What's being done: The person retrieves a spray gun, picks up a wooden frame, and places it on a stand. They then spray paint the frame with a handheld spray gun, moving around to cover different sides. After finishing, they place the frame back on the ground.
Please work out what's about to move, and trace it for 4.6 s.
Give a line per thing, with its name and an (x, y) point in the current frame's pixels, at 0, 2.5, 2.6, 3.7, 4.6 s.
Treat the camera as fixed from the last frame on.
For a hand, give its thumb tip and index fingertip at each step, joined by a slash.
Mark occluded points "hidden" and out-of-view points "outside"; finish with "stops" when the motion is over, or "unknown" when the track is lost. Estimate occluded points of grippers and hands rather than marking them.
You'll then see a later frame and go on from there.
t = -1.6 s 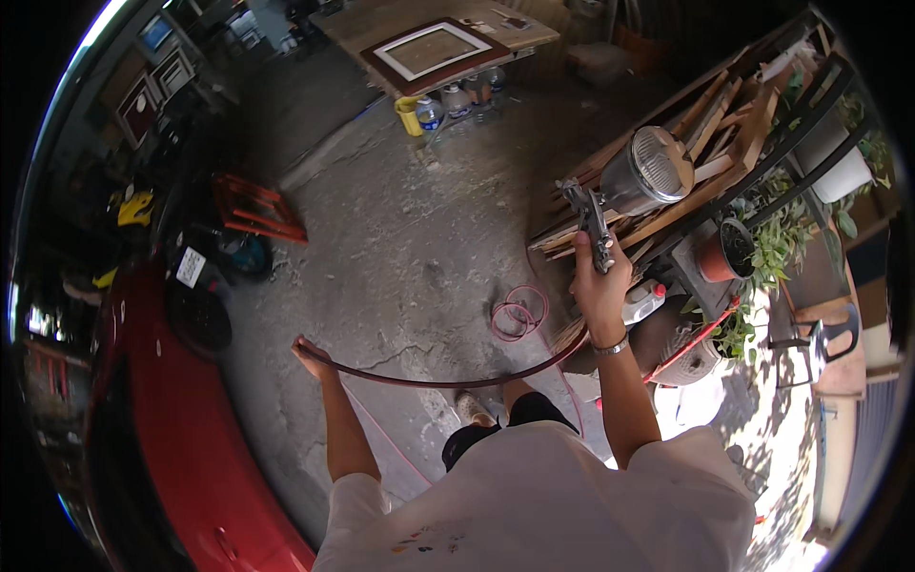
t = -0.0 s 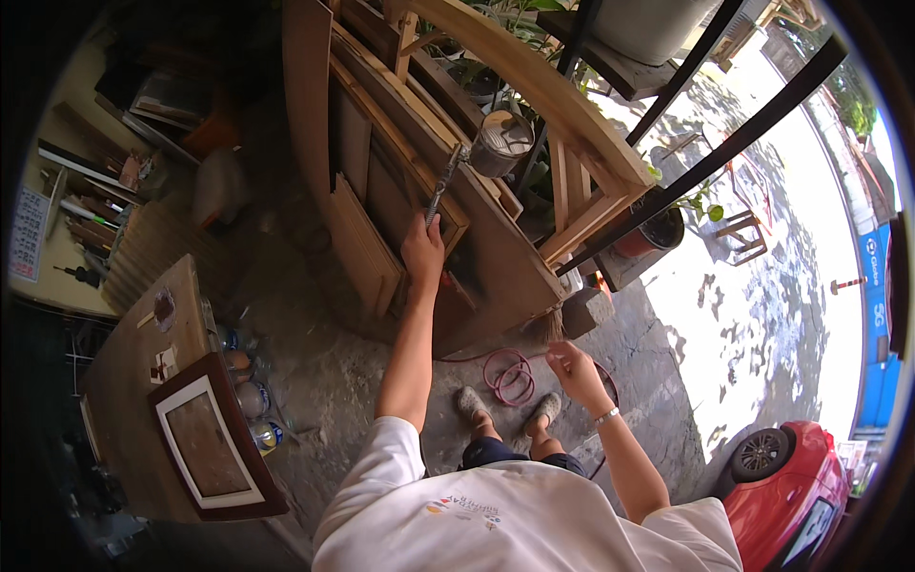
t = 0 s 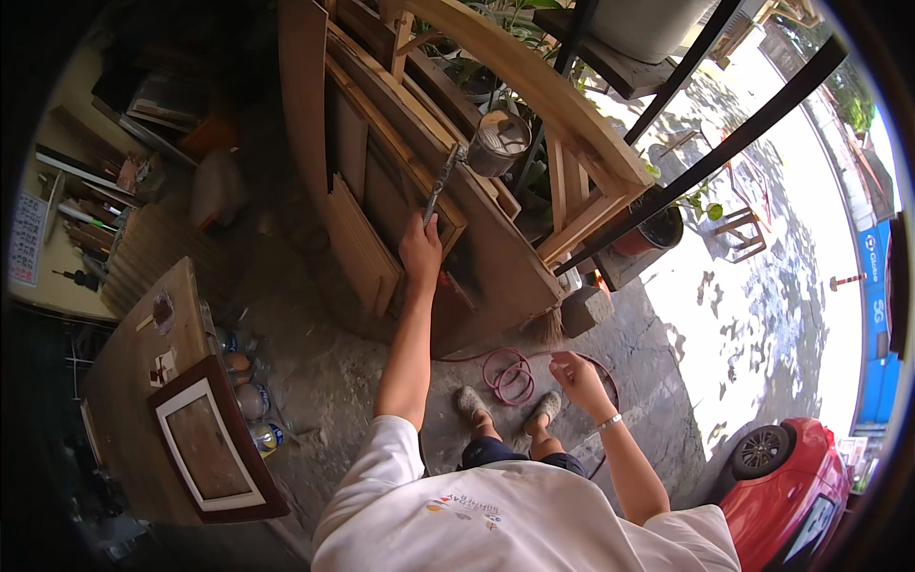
left hand: (433, 215)/(426, 219) (693, 245)/(686, 249) (695, 234)/(688, 238) (713, 155)/(710, 166) (719, 153)/(721, 162)
right hand: (552, 367)/(555, 359) (775, 287)/(768, 292) (778, 285)/(771, 290) (774, 206)/(766, 213) (776, 207)/(769, 209)

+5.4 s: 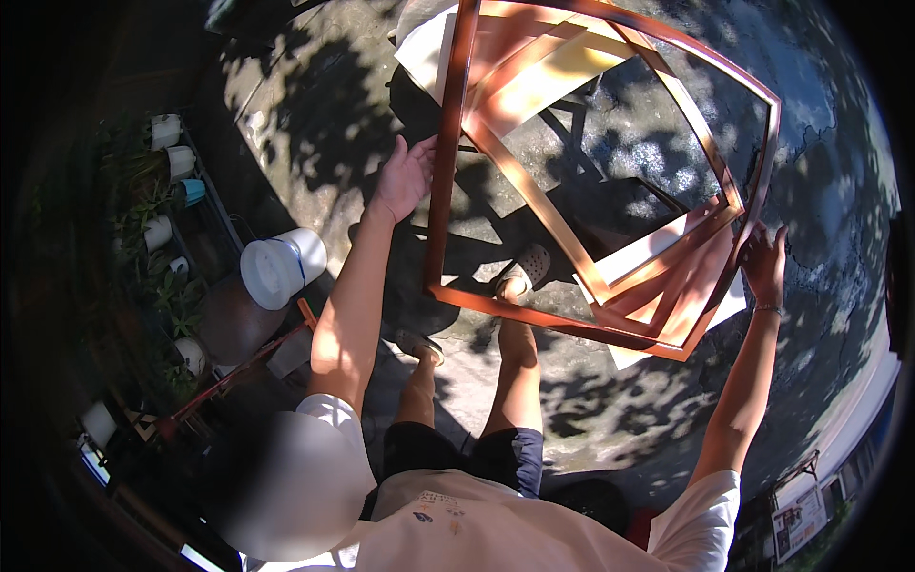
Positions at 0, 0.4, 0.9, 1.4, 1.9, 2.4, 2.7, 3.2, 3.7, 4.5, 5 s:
glossy dark red-brown wooden frame: (600, 172) (402, 245) (293, 491) (341, 523) (327, 527) (274, 501) (256, 491) (232, 472) (211, 453) (194, 421) (195, 417)
left hand: (393, 136)/(438, 141) (236, 308)/(276, 285) (308, 526)/(309, 504) (401, 564)/(395, 547) (389, 566)/(383, 551) (313, 536)/(312, 523) (292, 527)/(291, 515) (255, 506)/(256, 496) (219, 479)/(223, 472) (182, 426)/(189, 423) (182, 421)/(190, 417)
right hand: (781, 223)/(750, 218) (787, 161)/(728, 168) (200, 421)/(238, 415) (261, 496)/(281, 493) (265, 513)/(282, 511) (221, 483)/(236, 483) (210, 471)/(224, 472) (196, 452)/(208, 454) (186, 435)/(195, 438) (180, 421)/(188, 416) (179, 421)/(186, 415)

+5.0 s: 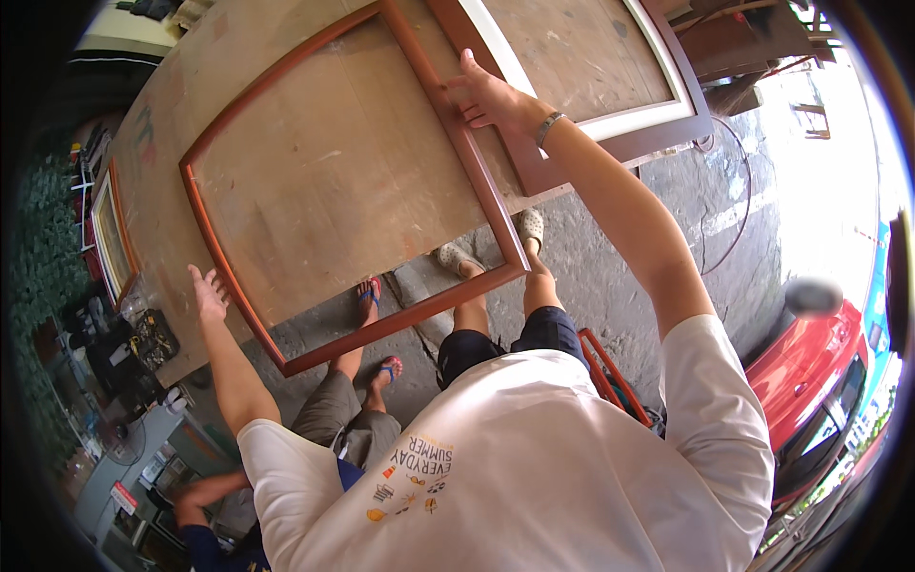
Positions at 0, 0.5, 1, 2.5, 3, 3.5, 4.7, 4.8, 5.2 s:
glossy dark red-brown wooden frame: (350, 186) (336, 212) (336, 212) (336, 212) (336, 212) (336, 212) hidden hidden hidden
orange-red wooden frame: (615, 375) (615, 375) (615, 375) (615, 375) (615, 375) (606, 479) (665, 404) (682, 386) (791, 360)
left hand: (188, 267)/(213, 269) (194, 302)/(210, 279) (407, 351)/(415, 315) (552, 339)/(557, 332) (650, 328)/(659, 315) (602, 405)/(603, 412) (692, 429)/(698, 423) (720, 421)/(726, 413) (819, 361)/(824, 347)
right hand: (466, 52)/(450, 85) (614, 158)/(588, 161) (651, 164)/(627, 168) unknown

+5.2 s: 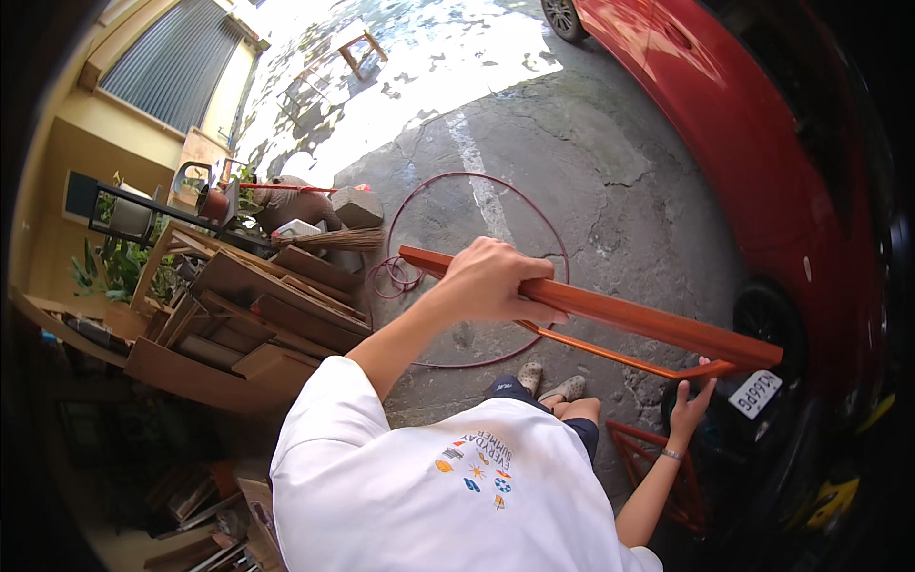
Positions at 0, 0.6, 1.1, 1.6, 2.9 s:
orange-red wooden frame: (593, 317) (508, 64) (451, 72) (427, 46) (310, 48)
left hand: (560, 319)/(534, 290) (381, 57)/(408, 79) (370, 60)/(385, 63) (376, 53)/(381, 62) (284, 52)/(283, 59)
right hand: (686, 385)/(707, 364) (664, 79)/(638, 96) (544, 23)/(551, 38) (486, 0)/(495, 8) (321, 38)/(323, 37)

